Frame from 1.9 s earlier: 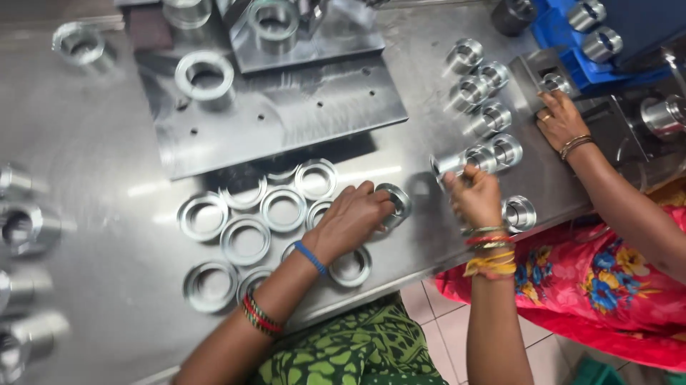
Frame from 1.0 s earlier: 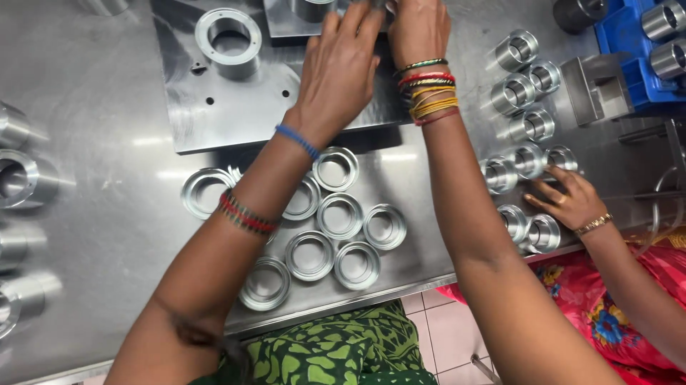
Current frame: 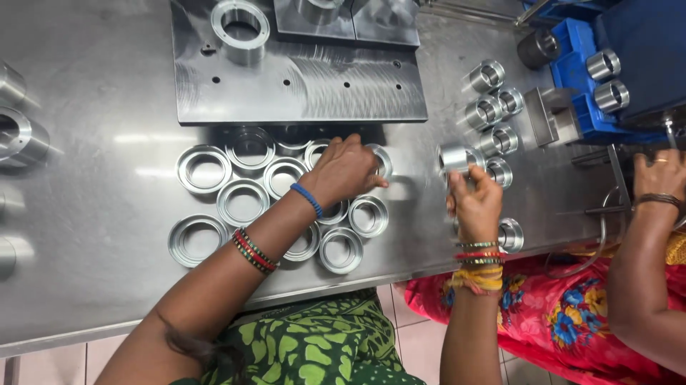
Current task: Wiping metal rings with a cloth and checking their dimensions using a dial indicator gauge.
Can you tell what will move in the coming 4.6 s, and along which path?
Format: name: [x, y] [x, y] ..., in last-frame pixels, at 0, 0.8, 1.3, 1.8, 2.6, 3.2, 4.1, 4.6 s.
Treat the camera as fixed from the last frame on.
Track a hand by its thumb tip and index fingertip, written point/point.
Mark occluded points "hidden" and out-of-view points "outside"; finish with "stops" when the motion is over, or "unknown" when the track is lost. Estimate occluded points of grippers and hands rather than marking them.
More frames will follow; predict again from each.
steel ring: [376, 163] [371, 143] stops
steel ring: [456, 158] outside [414, 23] [422, 137] [358, 110] stops
steel ring: [507, 175] [507, 175] [479, 156] [456, 170] outside [396, 3] [409, 191] [394, 184]
steel ring: [487, 224] [487, 224] [487, 224] [487, 224] [487, 224] [480, 211] [399, 7] outside
left hand: [384, 186]/[366, 173] [391, 65]/[393, 39] [392, 37]/[400, 26] [413, 156]/[419, 145] [382, 135]/[377, 127] [381, 32]/[392, 15] [406, 204]/[393, 194] [387, 13]/outside
right hand: [452, 172]/[452, 171] [399, 5]/outside [461, 166]/[476, 153] [453, 178]/[462, 172] [396, 1]/outside [463, 209]/[483, 197] [401, 23]/[399, 7] [427, 35]/[435, 13]

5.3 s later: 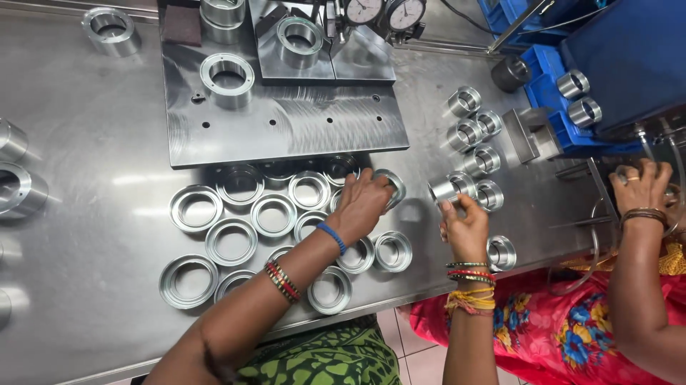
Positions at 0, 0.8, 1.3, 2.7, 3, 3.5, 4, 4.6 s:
steel ring: [392, 251] [392, 251] [392, 251] [357, 285] [359, 270] [338, 277] stops
steel ring: [387, 188] [363, 212] stops
steel ring: [450, 188] [373, 41] [411, 138] [360, 188] stops
left hand: [388, 209]/[387, 198] [383, 238]/[372, 205] [363, 232]/[356, 199] outside/[105, 380] [182, 349]/[183, 336] [185, 344]/[178, 323] [182, 335]/[175, 321] [248, 306]/[224, 267]
right hand: [442, 202]/[444, 199] [361, 54]/[361, 43] [406, 160]/[406, 152] [363, 282]/[339, 274] [373, 255]/[354, 250] [282, 201]/[285, 176] [307, 168]/[315, 161] [336, 282]/[331, 276]

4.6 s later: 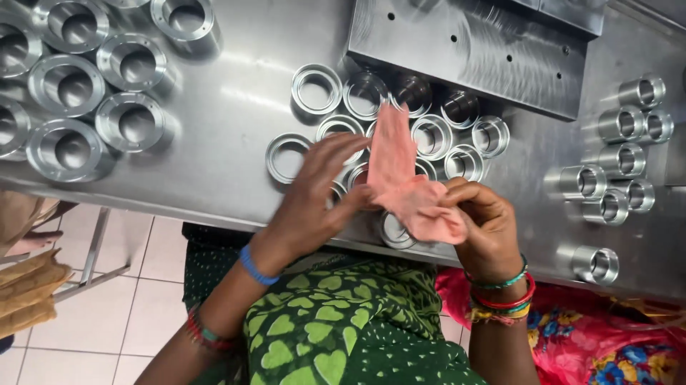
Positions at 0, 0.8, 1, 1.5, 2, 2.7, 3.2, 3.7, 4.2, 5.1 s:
steel ring: [332, 197] [332, 197] [332, 197] [314, 201] [304, 213] [333, 207] [307, 182] [256, 200] [243, 191] [243, 191]
steel ring: [290, 158] [290, 158] [290, 158] [290, 158] [290, 158] [290, 158] [290, 158] [290, 158] [291, 133] [349, 196]
left hand: [371, 191]/[366, 142] [383, 187]/[393, 184] [389, 219]/[378, 224] [293, 229]/[312, 212] [318, 213]/[324, 202] [336, 250]/[332, 225] [295, 204]/[285, 144] [247, 189]/[252, 166] [298, 164]/[299, 153] [354, 239]/[350, 220]
right hand: [447, 211]/[444, 204] [462, 187]/[485, 159] [378, 275]/[372, 238] [483, 222]/[455, 238] [318, 207]/[315, 198] [329, 209]/[314, 191] [326, 211]/[338, 167] [347, 200]/[349, 181] [357, 194]/[368, 188] [343, 198]/[332, 171]

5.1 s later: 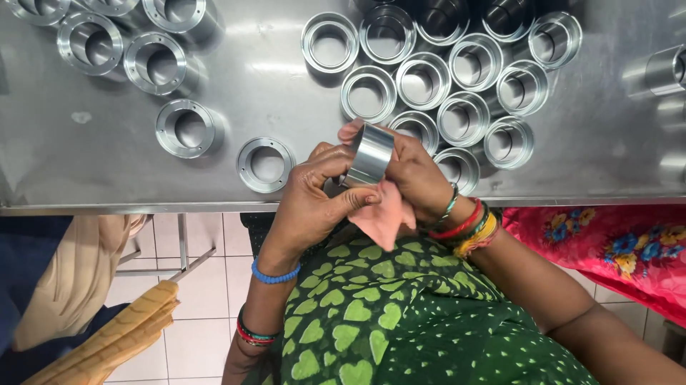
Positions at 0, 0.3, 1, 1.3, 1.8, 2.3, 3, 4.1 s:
steel ring: [368, 155] [350, 143] [273, 126] [271, 115] stops
steel ring: [369, 94] [369, 94] [369, 94] [360, 103] [363, 168] [364, 161] [341, 150] hidden
steel ring: [329, 43] [329, 43] [329, 43] [329, 43] [329, 43] [329, 43] [329, 43] [387, 130]
left hand: [381, 203]/[374, 182] [346, 167]/[340, 133] [255, 118]/[267, 97] [350, 145]/[360, 117] [368, 206]/[363, 187] [375, 207]/[370, 186] [316, 147]/[319, 108] [391, 155]/[384, 137]
right hand: [366, 158]/[348, 131] [371, 158]/[371, 111] [429, 127]/[437, 94] [420, 140]/[427, 104] [371, 167]/[349, 132] [368, 165]/[349, 143] [378, 168]/[383, 124] [371, 128]/[375, 84]

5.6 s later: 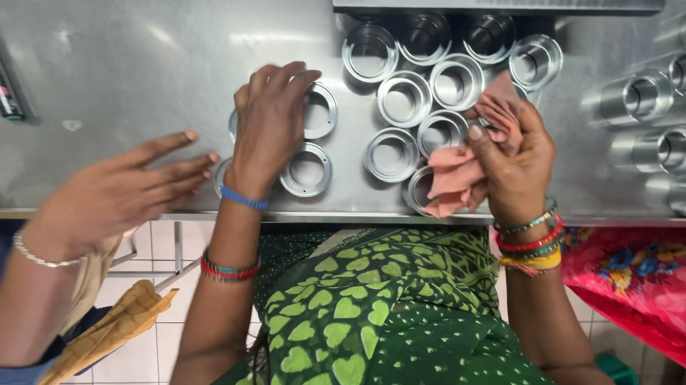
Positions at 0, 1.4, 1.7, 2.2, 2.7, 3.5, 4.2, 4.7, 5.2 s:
steel ring: [313, 110] [195, 126] [195, 126] [195, 126] [195, 126] hidden hidden hidden hidden
steel ring: [391, 155] [387, 184] [393, 165] [354, 149] [256, 136] stops
steel ring: [429, 190] [429, 190] [429, 190] [429, 190] [429, 190] [398, 181] [388, 172] [355, 155] [295, 131]
left hand: [302, 109]/[313, 81] [409, 206]/[400, 195] [400, 210]/[396, 186] [348, 161]/[345, 104] [334, 152]/[351, 126] [397, 220]/[396, 196] [383, 204]/[381, 175] [331, 150]/[330, 114] [333, 144]/[352, 104]
right hand: [475, 128]/[487, 99] [394, 175]/[394, 136] [403, 170]/[387, 137] [385, 183]/[394, 133] [533, 145]/[556, 103] [396, 181]/[383, 149] [413, 182]/[408, 137] [394, 183]/[400, 142] [438, 166]/[439, 127]

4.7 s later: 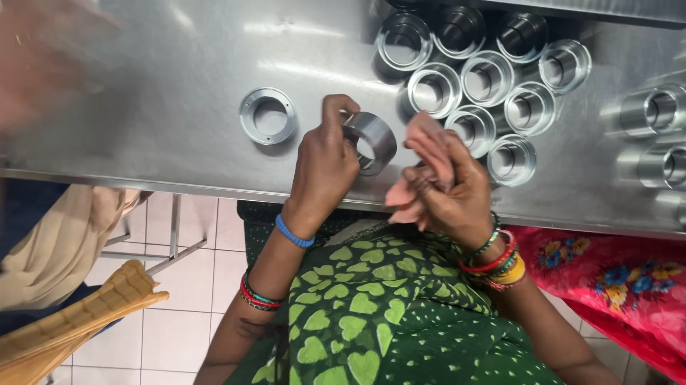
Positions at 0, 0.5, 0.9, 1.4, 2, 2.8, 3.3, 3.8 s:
steel ring: [370, 142] [311, 114] [311, 114] [311, 114] hidden hidden hidden hidden
steel ring: [404, 42] [404, 42] [396, 58] [420, 164] [414, 150] [337, 137] [288, 92] [288, 92]
steel ring: [434, 90] [434, 90] [434, 90] [434, 90] [434, 90] [434, 90] [414, 110] [405, 164]
left hand: [346, 135]/[350, 97] [349, 129]/[373, 89] [396, 98]/[407, 70] [417, 202]/[419, 177] [410, 199]/[403, 171] [327, 122]/[335, 103] [402, 147]/[414, 135] [399, 203]/[401, 182]
right hand: [408, 173]/[418, 132] [456, 159]/[459, 120] [516, 147]/[509, 117] [414, 169]/[403, 125] [432, 159]/[424, 115] [456, 154]/[457, 123] [488, 145]/[493, 106] [399, 170]/[383, 137]

